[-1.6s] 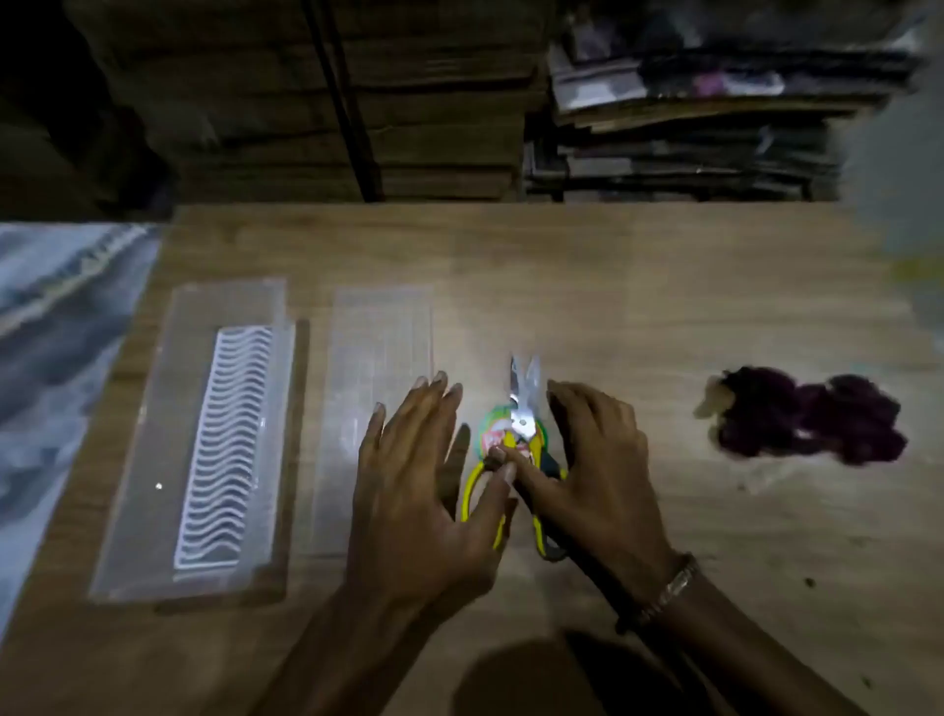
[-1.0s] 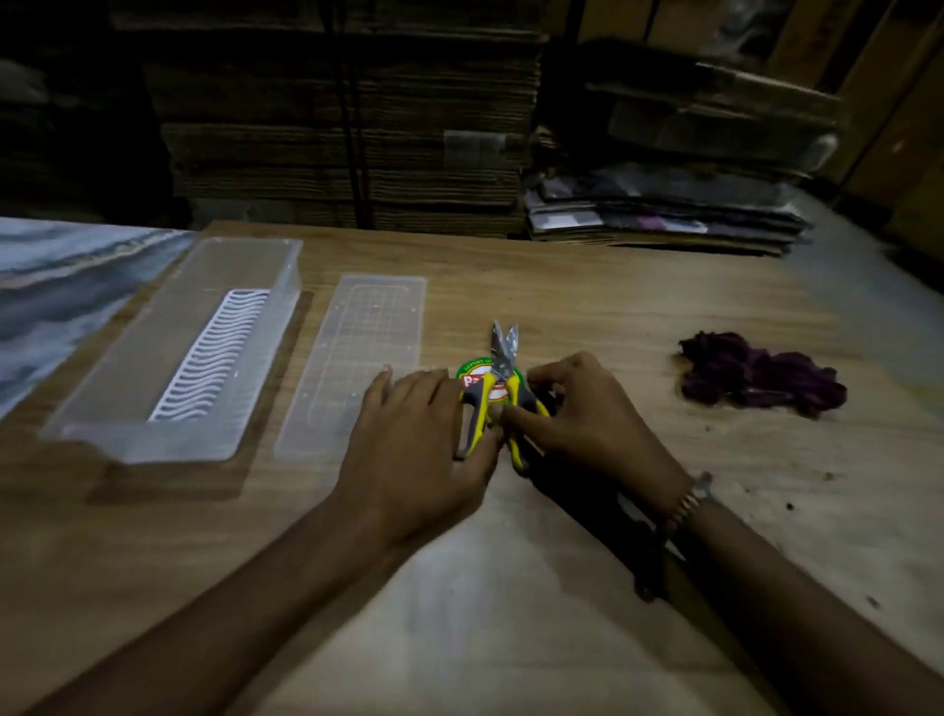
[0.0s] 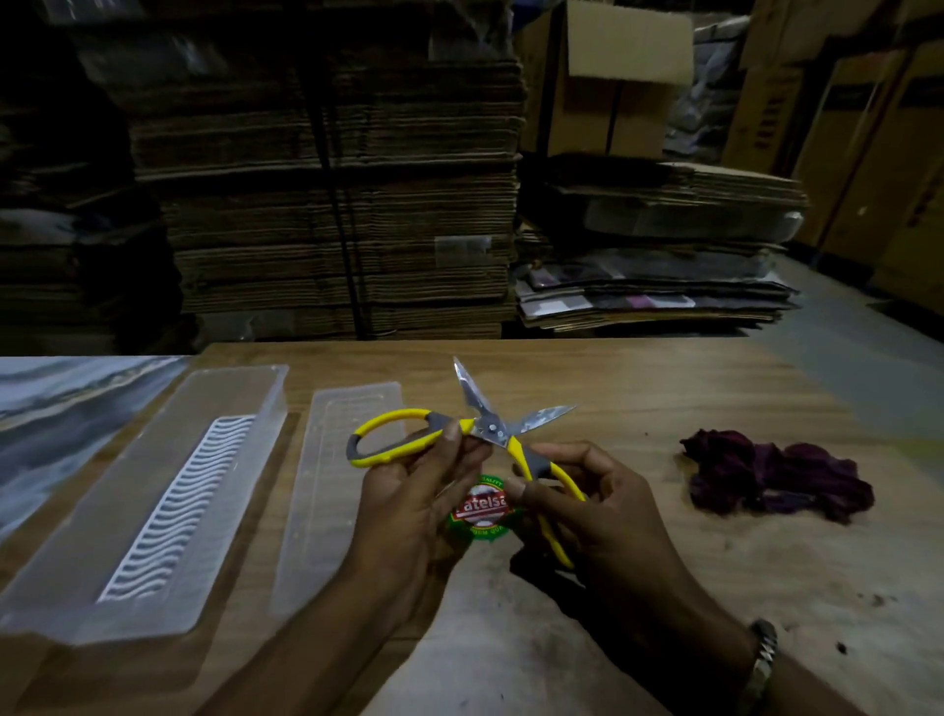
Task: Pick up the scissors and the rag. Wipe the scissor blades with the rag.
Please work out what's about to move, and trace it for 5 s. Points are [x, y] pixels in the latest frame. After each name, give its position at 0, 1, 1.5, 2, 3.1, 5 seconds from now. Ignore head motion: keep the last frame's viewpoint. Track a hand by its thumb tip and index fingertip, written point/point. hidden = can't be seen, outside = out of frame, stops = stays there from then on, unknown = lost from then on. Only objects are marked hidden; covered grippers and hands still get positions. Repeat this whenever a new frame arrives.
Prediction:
yellow and grey scissors: [490, 431] [493, 472] [488, 472] [487, 478] [491, 479] [504, 472]
dark maroon rag: [776, 475] [717, 433] [525, 456] [585, 454] [531, 459] hidden
left hand: [461, 437]/[480, 440] [487, 463]/[496, 463] [472, 463]/[485, 464] [472, 465]/[481, 464] [469, 468]/[477, 464] [487, 469]/[488, 459]
right hand: [507, 497]/[523, 469] [693, 440]/[714, 415] [525, 515]/[508, 469] [588, 472]/[577, 448] [536, 482]/[529, 447] unknown

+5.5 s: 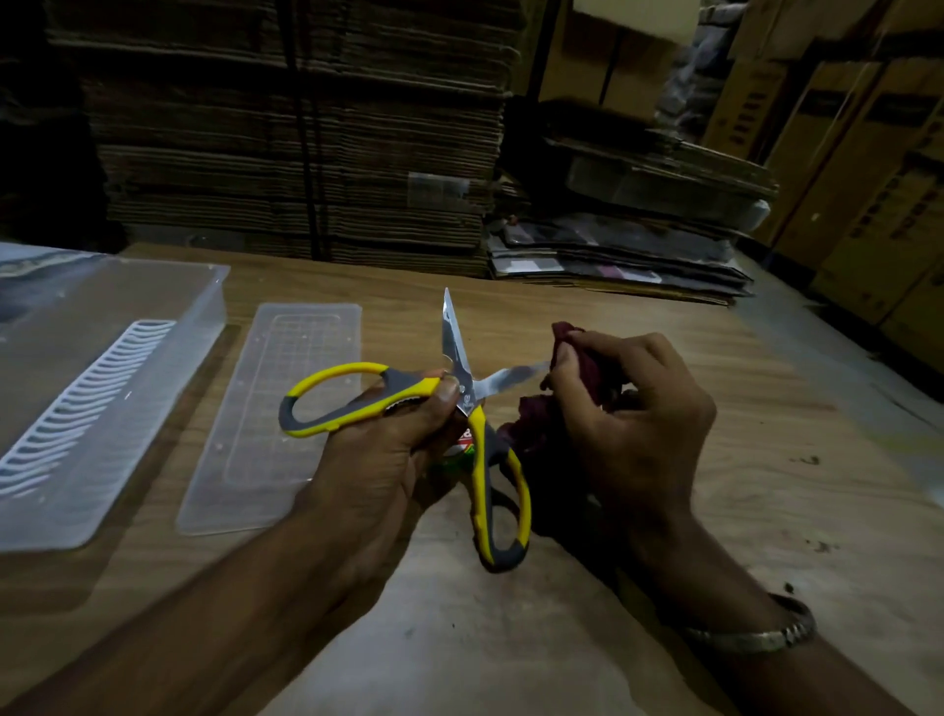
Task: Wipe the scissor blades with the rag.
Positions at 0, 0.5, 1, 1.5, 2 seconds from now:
dark maroon rag: hidden [550, 391] [545, 398] [525, 395] [551, 393]

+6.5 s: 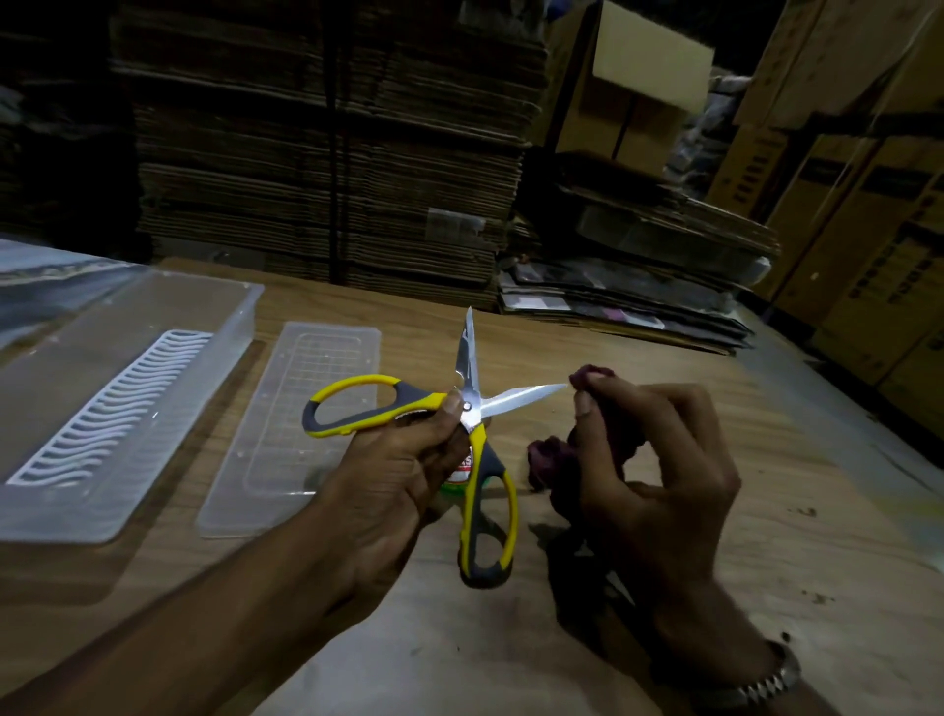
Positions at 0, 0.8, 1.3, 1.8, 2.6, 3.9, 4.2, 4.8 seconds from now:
yellow and grey scissors: hidden hidden hidden [455, 406] [479, 448] stops
dark maroon rag: hidden hidden hidden [565, 468] [529, 423] [560, 452] [576, 443] [543, 445]

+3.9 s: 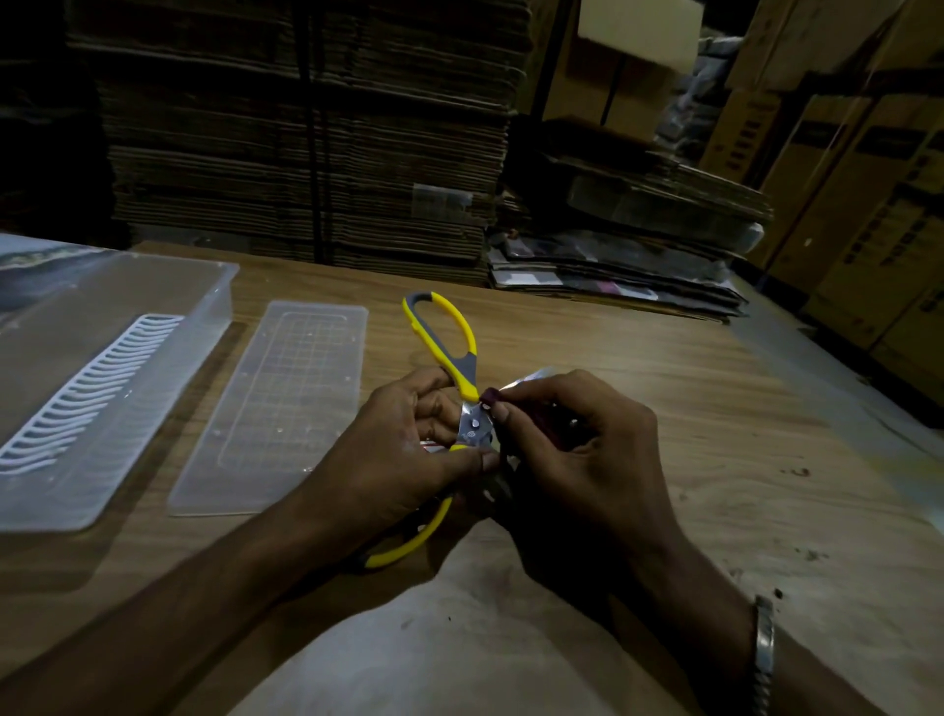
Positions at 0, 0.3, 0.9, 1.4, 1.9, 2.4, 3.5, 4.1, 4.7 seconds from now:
dark maroon rag: [549, 419] [565, 410] [531, 414] [547, 406] [551, 408] [561, 393] [533, 401] stops
right hand: [507, 408]/[507, 391] [531, 389]/[529, 378] [496, 414]/[497, 367] [528, 389]/[548, 367] [541, 383]/[562, 356] [553, 383]/[565, 355] [512, 412]/[522, 378] [508, 419]/[508, 379] [519, 417]/[516, 379]

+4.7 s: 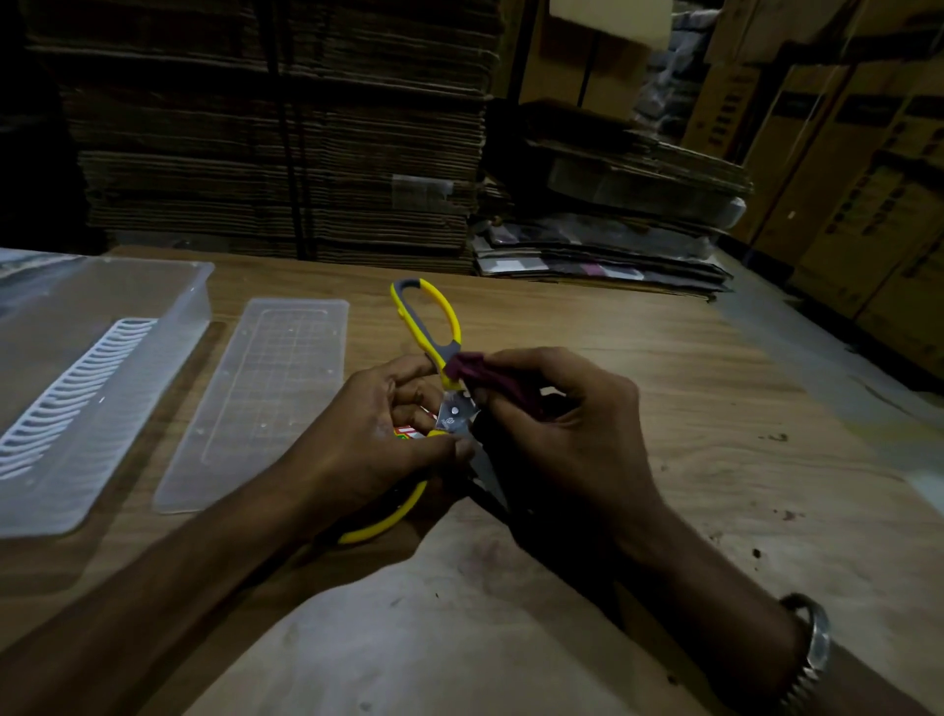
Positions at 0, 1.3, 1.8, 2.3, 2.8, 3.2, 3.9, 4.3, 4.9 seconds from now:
dark maroon rag: [506, 387] [496, 388] [502, 384] [544, 387] [560, 396] [542, 390] [555, 390] [540, 387] [544, 390]
left hand: [465, 449]/[470, 380] [467, 451]/[469, 387] [468, 449]/[471, 376] [473, 449]/[467, 399] [471, 452]/[471, 396] [468, 447]/[459, 399] [468, 440]/[467, 386] [463, 441]/[463, 388] [457, 443]/[451, 372]
right hand: [499, 398]/[493, 361] [501, 393]/[496, 352] [497, 394]/[492, 353] [539, 359]/[542, 325] [567, 340]/[574, 312] [522, 368]/[532, 339] [543, 355]/[554, 325] [532, 362]/[540, 333] [532, 365]/[542, 331]

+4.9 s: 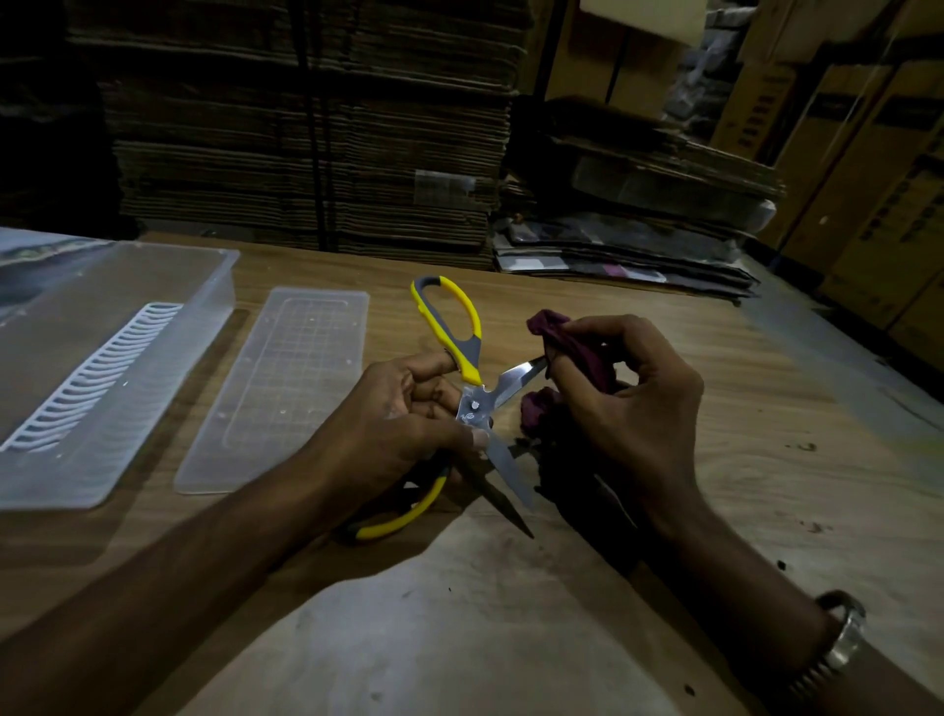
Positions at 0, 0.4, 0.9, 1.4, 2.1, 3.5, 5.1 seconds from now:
dark maroon rag: [563, 387] [566, 391] [560, 390] [574, 394] [547, 377] [543, 385] [575, 387]
left hand: [474, 438]/[469, 366] [474, 436]/[480, 380] [475, 437]/[477, 383] [479, 437]/[471, 372] [487, 440]/[487, 383] [490, 443]/[494, 385] unknown
right hand: [552, 362]/[564, 327] [567, 357]/[576, 327] [551, 370]/[557, 337] [574, 356]/[582, 323] [528, 383]/[530, 348] [526, 387]/[528, 358] [544, 393]/[557, 381]

